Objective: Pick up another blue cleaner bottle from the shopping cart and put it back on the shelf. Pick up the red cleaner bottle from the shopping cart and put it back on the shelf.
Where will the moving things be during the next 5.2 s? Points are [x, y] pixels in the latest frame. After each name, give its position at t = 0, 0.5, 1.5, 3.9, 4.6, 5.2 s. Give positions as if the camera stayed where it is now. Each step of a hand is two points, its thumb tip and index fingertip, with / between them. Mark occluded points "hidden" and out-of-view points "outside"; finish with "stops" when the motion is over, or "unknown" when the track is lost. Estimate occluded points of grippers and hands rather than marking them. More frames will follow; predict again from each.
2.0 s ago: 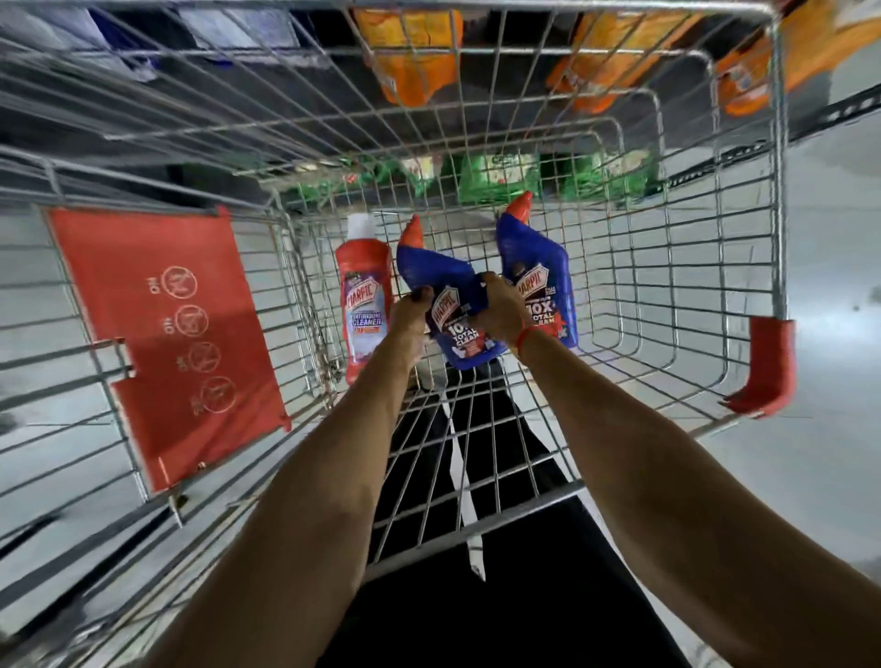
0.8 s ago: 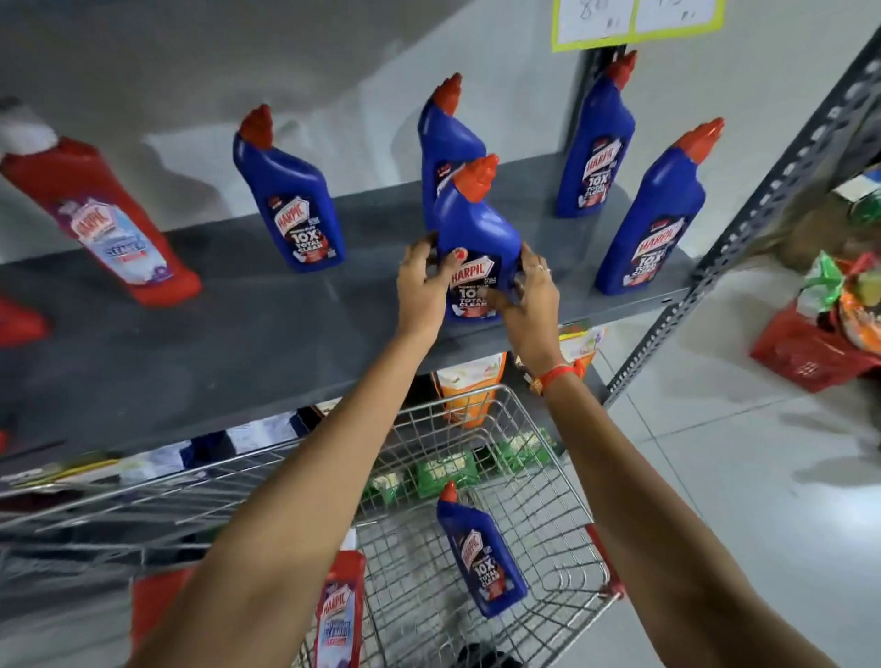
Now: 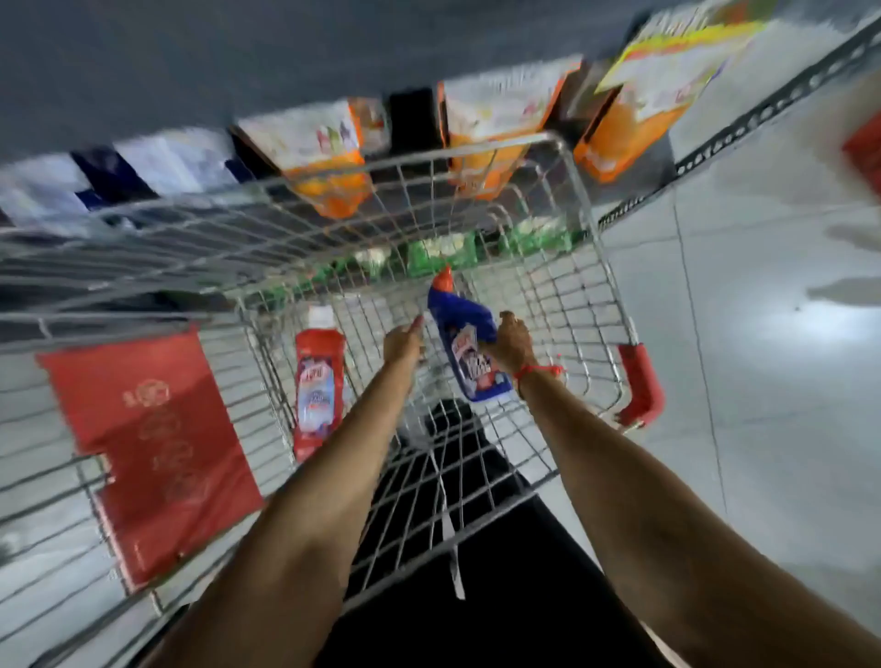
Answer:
blue Harpic cleaner bottle: [467, 342] [465, 334] outside outside stops
red Harpic cleaner bottle: [318, 384] [318, 384] [318, 384] outside outside outside
left hand: [422, 316]/[426, 332] [445, 330]/[456, 339] outside outside outside outside
right hand: [481, 341]/[496, 325] [473, 362]/[495, 342] outside [1, 270]/[21, 203] outside outside

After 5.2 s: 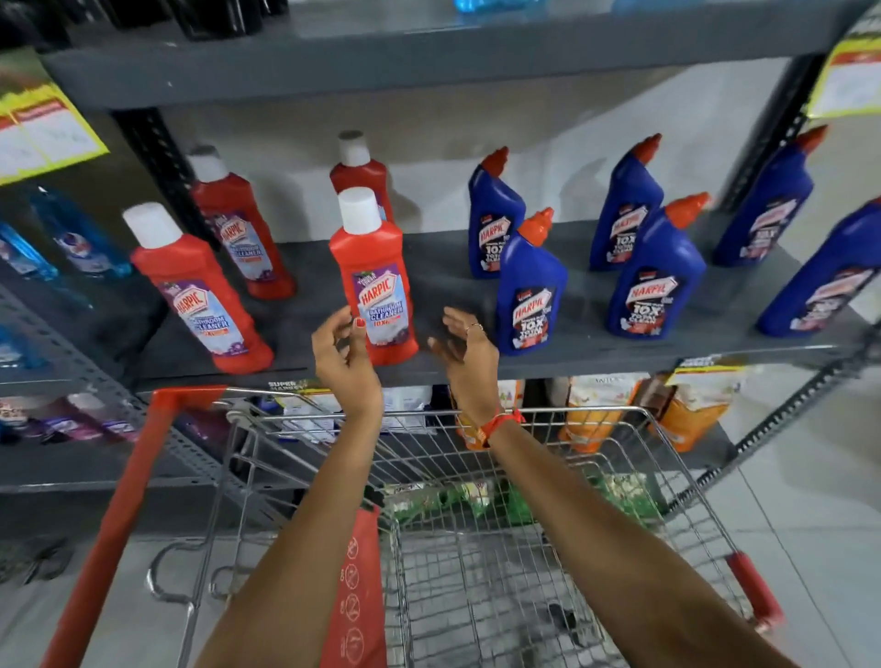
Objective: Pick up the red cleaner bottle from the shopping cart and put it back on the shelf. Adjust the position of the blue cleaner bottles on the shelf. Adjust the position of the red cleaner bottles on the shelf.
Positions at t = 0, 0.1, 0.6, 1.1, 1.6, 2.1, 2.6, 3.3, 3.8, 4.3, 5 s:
blue Harpic cleaner bottle: [657, 275] [657, 275] [657, 275] [656, 273] [672, 282] stops
left hand: [356, 324]/[347, 310] [385, 335]/[380, 321] [607, 307]/[599, 295] [630, 291]/[615, 278] [644, 299]/[629, 289] [647, 299]/[631, 291] [546, 347]/[553, 354] [497, 304]/[495, 299] [499, 304]/[498, 299] [427, 349]/[435, 347] [361, 321]/[365, 311]
right hand: [434, 343]/[447, 312] [461, 359]/[469, 331] [654, 341]/[665, 330] [685, 300]/[680, 280] [700, 309]/[696, 287] [702, 307]/[697, 285] [637, 369]/[648, 340] [538, 328]/[547, 294] [538, 329]/[549, 295] [546, 370]/[555, 341] [395, 339]/[405, 311]

